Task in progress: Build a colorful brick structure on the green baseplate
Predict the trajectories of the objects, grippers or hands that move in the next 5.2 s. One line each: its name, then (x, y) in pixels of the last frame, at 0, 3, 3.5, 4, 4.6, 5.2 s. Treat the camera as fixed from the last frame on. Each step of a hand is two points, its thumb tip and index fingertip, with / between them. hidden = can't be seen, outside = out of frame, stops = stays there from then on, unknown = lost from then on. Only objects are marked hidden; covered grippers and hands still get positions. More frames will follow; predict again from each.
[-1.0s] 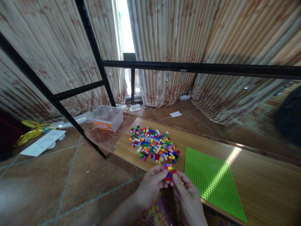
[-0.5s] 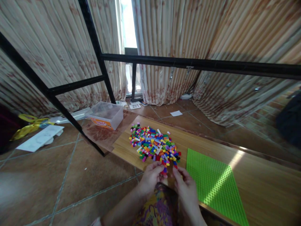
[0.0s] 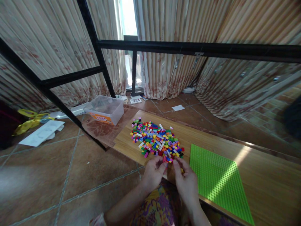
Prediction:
yellow brick: hidden hidden hidden (216, 204) (233, 181) (221, 160)
left hand: (169, 163)/(170, 163) (167, 135)/(172, 132) (168, 132)/(172, 133) (180, 128)/(181, 126) (211, 159)/(214, 153) (206, 153)/(215, 153)

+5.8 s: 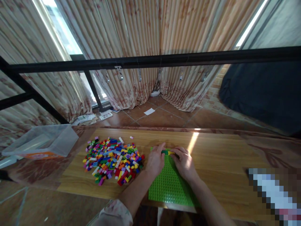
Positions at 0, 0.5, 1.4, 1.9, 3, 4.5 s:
yellow brick: (170, 153) (169, 152) (172, 163) stops
dark green brick: (166, 153) (165, 152) (165, 163) (166, 162) (166, 163) (164, 164)
left hand: (162, 155)/(166, 144) (162, 154)/(165, 144) (162, 165)/(166, 157) (164, 163)/(169, 163) (163, 164)/(168, 165) (157, 170)/(163, 161)
right hand: (172, 154)/(169, 152) (171, 153)/(168, 151) (174, 164)/(171, 163) (175, 163)/(170, 164) (174, 165)/(168, 164) (177, 151)/(170, 149)

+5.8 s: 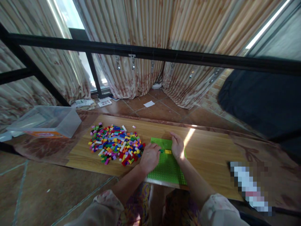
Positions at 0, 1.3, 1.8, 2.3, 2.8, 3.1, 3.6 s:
left hand: (160, 152)/(162, 151) (159, 153)/(161, 142) (155, 155)/(156, 142) (152, 158)/(154, 147) (153, 167)/(157, 155) (152, 170)/(158, 159) (155, 171)/(160, 164)
right hand: (174, 137)/(169, 133) (164, 137)/(163, 135) (164, 139)/(163, 134) (166, 138)/(164, 133) (163, 151)/(161, 149) (162, 150)/(161, 150) (167, 153)/(164, 151)

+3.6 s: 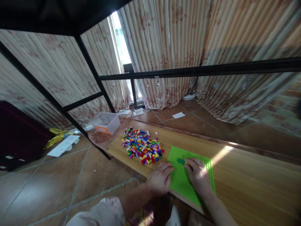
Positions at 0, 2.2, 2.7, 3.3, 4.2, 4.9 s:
dark blue brick: hidden hidden (147, 128) (182, 147) (194, 163) (194, 162)
left hand: (170, 178)/(177, 172) (145, 132)/(143, 132) (149, 131)/(150, 129) (181, 148)/(184, 146) (177, 158)/(184, 153) (177, 158)/(184, 155)
right hand: (186, 164)/(184, 162) (189, 150)/(192, 152) (185, 148)/(187, 148) (183, 151)/(183, 145) (194, 168)/(196, 161) (194, 166)/(193, 163)

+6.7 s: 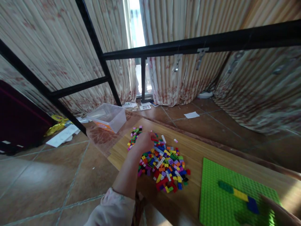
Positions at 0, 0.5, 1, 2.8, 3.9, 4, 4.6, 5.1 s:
light gray brick: hidden hidden hidden hidden hidden hidden (193, 157) (235, 178)
red brick: hidden hidden hidden (214, 181) (190, 175) stops
small orange brick: hidden hidden hidden hidden hidden hidden (188, 155) (194, 160)
left hand: (151, 143)/(156, 140) (152, 145)/(156, 143) (168, 144)/(171, 138) (213, 175)/(215, 174) (169, 148)/(172, 146) (169, 150)/(173, 149) (191, 158)/(196, 157) (196, 161)/(199, 162)

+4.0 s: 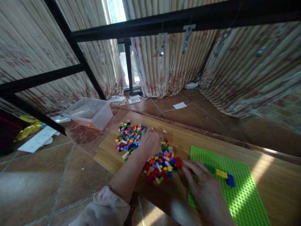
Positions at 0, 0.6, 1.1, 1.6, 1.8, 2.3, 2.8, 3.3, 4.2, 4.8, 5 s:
light gray brick: hidden (182, 147) (218, 162) (253, 184) (245, 188) (239, 190) (233, 187) (234, 186) (235, 187) (239, 189) (236, 189)
small orange brick: hidden (176, 145) (182, 150) (172, 142) (168, 139) (161, 134) stops
left hand: (159, 142)/(162, 141) (179, 148)/(183, 147) (184, 150)/(187, 150) (164, 145)/(170, 145) (163, 143)/(171, 142) (195, 161)/(205, 163) (215, 194)/(227, 189) (218, 196)/(229, 189) (217, 195)/(235, 188) (224, 192)/(234, 189) (224, 191)/(235, 188)
right hand: (186, 168)/(182, 163) (193, 164)/(190, 155) (225, 166)/(220, 160) (252, 187)/(247, 179) (248, 190)/(244, 187) (242, 194)/(239, 193) (232, 184)/(236, 192) (234, 184)/(237, 192) (235, 186)/(234, 192) (238, 189)/(232, 191) (235, 191)/(232, 189)

